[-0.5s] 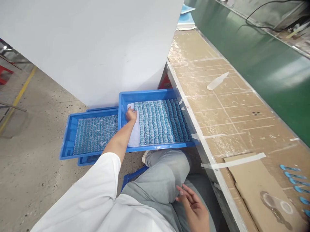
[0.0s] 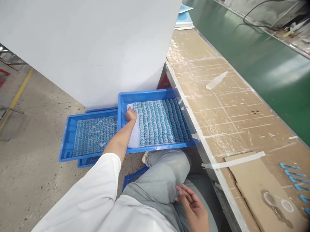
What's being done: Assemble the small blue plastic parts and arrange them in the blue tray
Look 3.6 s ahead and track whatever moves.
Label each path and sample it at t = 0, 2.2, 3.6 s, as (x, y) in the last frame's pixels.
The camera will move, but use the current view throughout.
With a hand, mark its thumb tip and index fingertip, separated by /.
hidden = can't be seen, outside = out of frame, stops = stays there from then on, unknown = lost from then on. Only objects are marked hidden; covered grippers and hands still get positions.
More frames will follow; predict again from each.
left hand: (136, 111)/(132, 106) (132, 139)/(129, 134) (143, 144)/(142, 138)
right hand: (180, 193)/(182, 186) (283, 155)/(287, 157) unknown

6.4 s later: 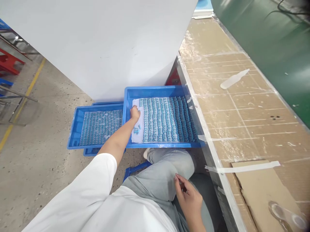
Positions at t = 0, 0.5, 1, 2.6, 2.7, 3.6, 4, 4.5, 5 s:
right hand: (177, 181)/(176, 176) (177, 183)/(176, 179) (176, 185)/(176, 180) (172, 184)/(171, 179) (172, 184)/(171, 179) (171, 184)/(171, 179) (173, 185)/(173, 180) stops

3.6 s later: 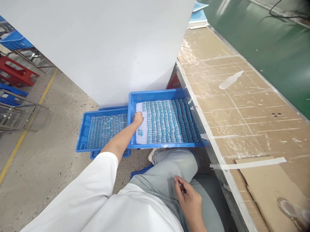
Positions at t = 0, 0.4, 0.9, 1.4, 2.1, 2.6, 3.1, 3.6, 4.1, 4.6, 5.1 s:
left hand: (144, 117)/(142, 115) (144, 112)/(141, 110) (144, 113)/(141, 109) (144, 113)/(141, 108) (142, 116)/(141, 113) (145, 128)/(144, 127) (145, 124)/(143, 121) (145, 117)/(143, 115) stops

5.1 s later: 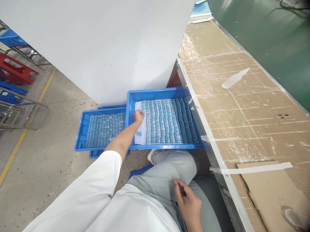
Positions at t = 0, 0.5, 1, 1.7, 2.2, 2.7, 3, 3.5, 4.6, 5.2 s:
left hand: (144, 114)/(143, 113) (143, 114)/(143, 113) (144, 114)/(142, 112) (145, 114)/(144, 112) (145, 114)/(145, 112) (143, 112)/(142, 109) (143, 132)/(143, 128) (145, 128)/(144, 125) (145, 119)/(143, 117) (144, 115)/(142, 113)

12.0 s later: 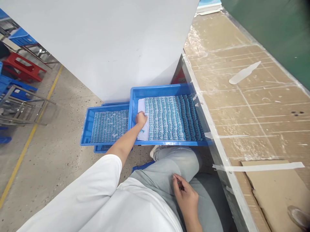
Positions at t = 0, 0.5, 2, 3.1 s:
left hand: (146, 116)/(145, 115) (146, 115)/(146, 114) (149, 131)/(148, 129) unknown

